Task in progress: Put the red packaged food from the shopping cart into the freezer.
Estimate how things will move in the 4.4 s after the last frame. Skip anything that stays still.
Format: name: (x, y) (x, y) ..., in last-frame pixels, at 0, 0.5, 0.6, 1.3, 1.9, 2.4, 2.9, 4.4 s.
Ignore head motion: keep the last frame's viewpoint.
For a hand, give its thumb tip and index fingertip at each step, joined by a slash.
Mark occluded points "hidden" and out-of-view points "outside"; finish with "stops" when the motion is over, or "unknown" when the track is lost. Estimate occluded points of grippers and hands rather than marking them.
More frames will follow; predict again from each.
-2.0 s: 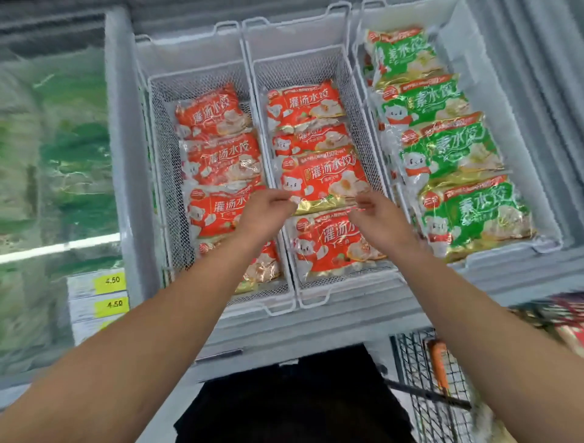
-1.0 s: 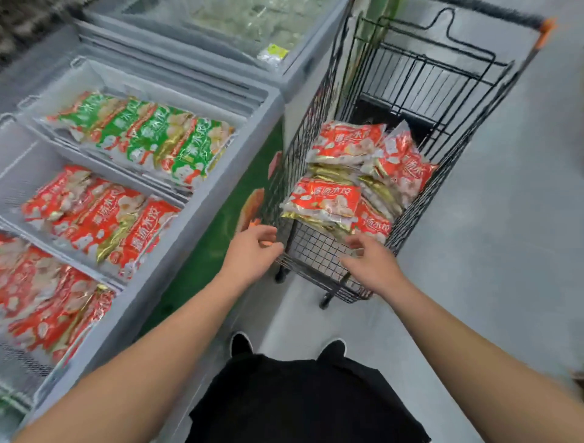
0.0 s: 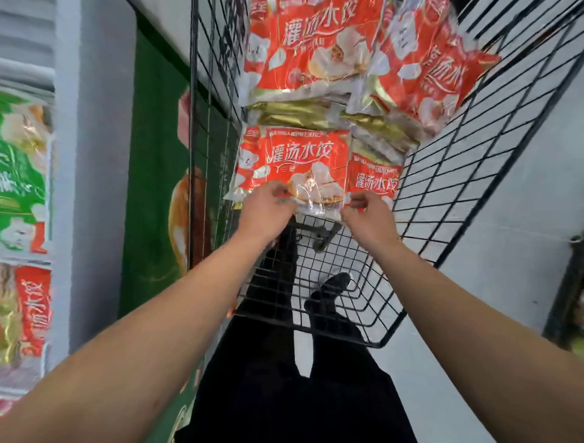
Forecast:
red dumpling bag with clear edges: (292, 168) (319, 179) (336, 186) (323, 201) (176, 329) outside outside outside
left hand: (296, 199)/(291, 187) (268, 168)/(262, 159) (274, 163)/(269, 161) (261, 204)/(269, 203) outside outside outside outside
right hand: (342, 206)/(349, 197) (342, 186)/(340, 180) (360, 202)/(361, 198) (390, 197)/(385, 218) (254, 379)/(241, 419) outside outside outside

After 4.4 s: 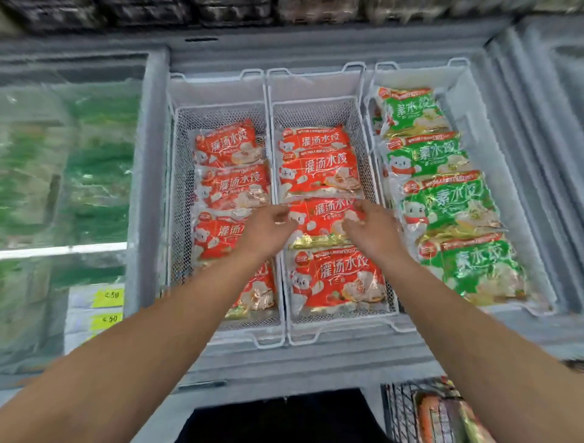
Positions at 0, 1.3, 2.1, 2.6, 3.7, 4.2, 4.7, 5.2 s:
red dumpling bag with gold edges: outside outside outside outside outside (297, 420) (269, 289) (318, 188)
left hand: (297, 221)/(288, 208) outside outside (485, 411)/(483, 409) outside (210, 405)/(218, 404) (202, 283)/(206, 284) (274, 174)/(272, 178)
right hand: (343, 221)/(350, 205) outside outside outside outside outside (334, 289)/(324, 294) (363, 171)/(360, 183)

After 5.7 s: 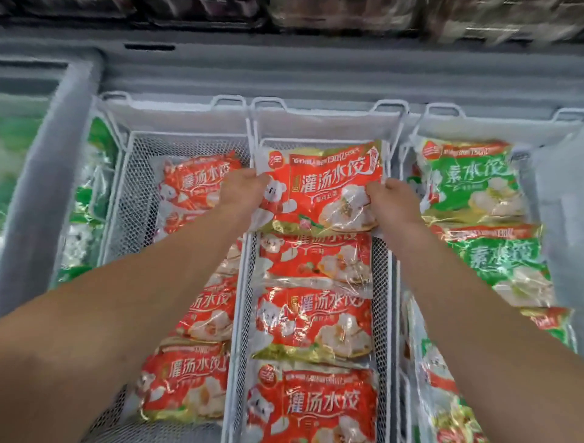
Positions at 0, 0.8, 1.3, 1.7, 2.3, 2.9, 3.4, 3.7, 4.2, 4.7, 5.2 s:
left hand: (272, 179)/(271, 180) (181, 388)/(185, 338) outside outside outside outside outside outside outside outside outside
right hand: (367, 185)/(363, 193) (267, 398)/(304, 345) outside outside outside outside outside outside outside outside outside

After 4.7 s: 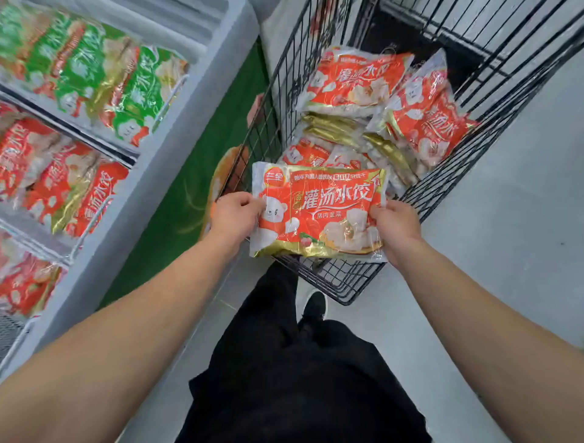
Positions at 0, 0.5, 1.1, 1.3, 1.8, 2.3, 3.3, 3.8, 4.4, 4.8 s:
red dumpling bag with gold edges: (319, 211) (244, 244) outside outside outside (48, 201) (86, 205) stops
left hand: (264, 197)/(261, 215) (144, 266)/(159, 281) outside outside outside outside outside (87, 324)/(98, 309) (289, 311)/(293, 297) (317, 226)/(321, 222)
right hand: (368, 213)/(361, 215) (311, 226)/(300, 235) outside outside outside (22, 147)/(15, 154) (35, 255)/(45, 239) (189, 318)/(196, 297) (366, 337)/(369, 318) (378, 250)/(378, 238)

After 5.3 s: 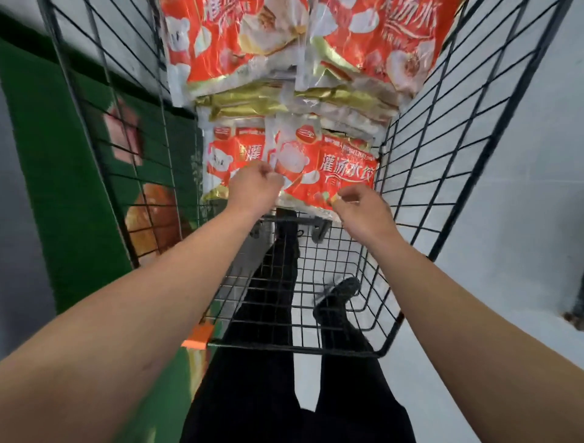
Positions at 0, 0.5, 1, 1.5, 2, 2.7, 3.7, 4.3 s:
red dumpling bag with clear edges: (324, 169) (301, 187) (298, 192) (274, 249) outside outside outside outside
left hand: (280, 174)/(274, 169) (246, 184)/(244, 187) (242, 190)/(247, 189) (167, 341)/(184, 335) outside outside outside outside
right hand: (332, 197)/(338, 191) (346, 178)/(355, 175) (348, 191)/(338, 200) (367, 255)/(354, 262) outside outside outside outside

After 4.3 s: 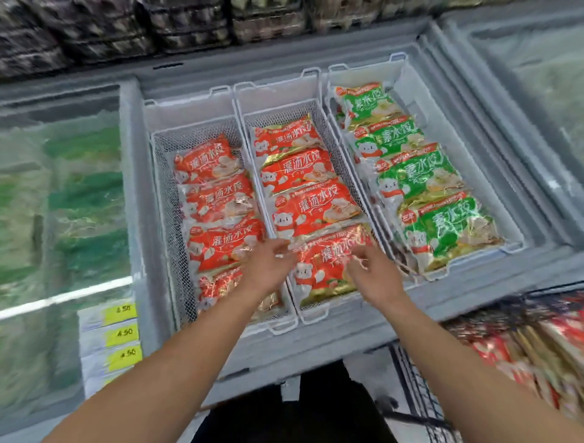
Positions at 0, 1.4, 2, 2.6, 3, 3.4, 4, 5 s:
red dumpling bag with gold edges: (497, 393) (497, 393) (477, 397) (441, 370) (454, 380) (488, 403) (403, 357) (312, 215)
left hand: (297, 254)/(288, 240) outside/(579, 442) (526, 381)/(512, 368) (467, 339)/(471, 343) (496, 358)/(487, 358) (536, 404)/(533, 415) (386, 407)/(379, 420) (271, 209)/(270, 222)
right hand: (348, 261)/(352, 251) outside outside (519, 432)/(507, 423) outside/(539, 442) outside (540, 437)/outside (361, 180)/(355, 192)

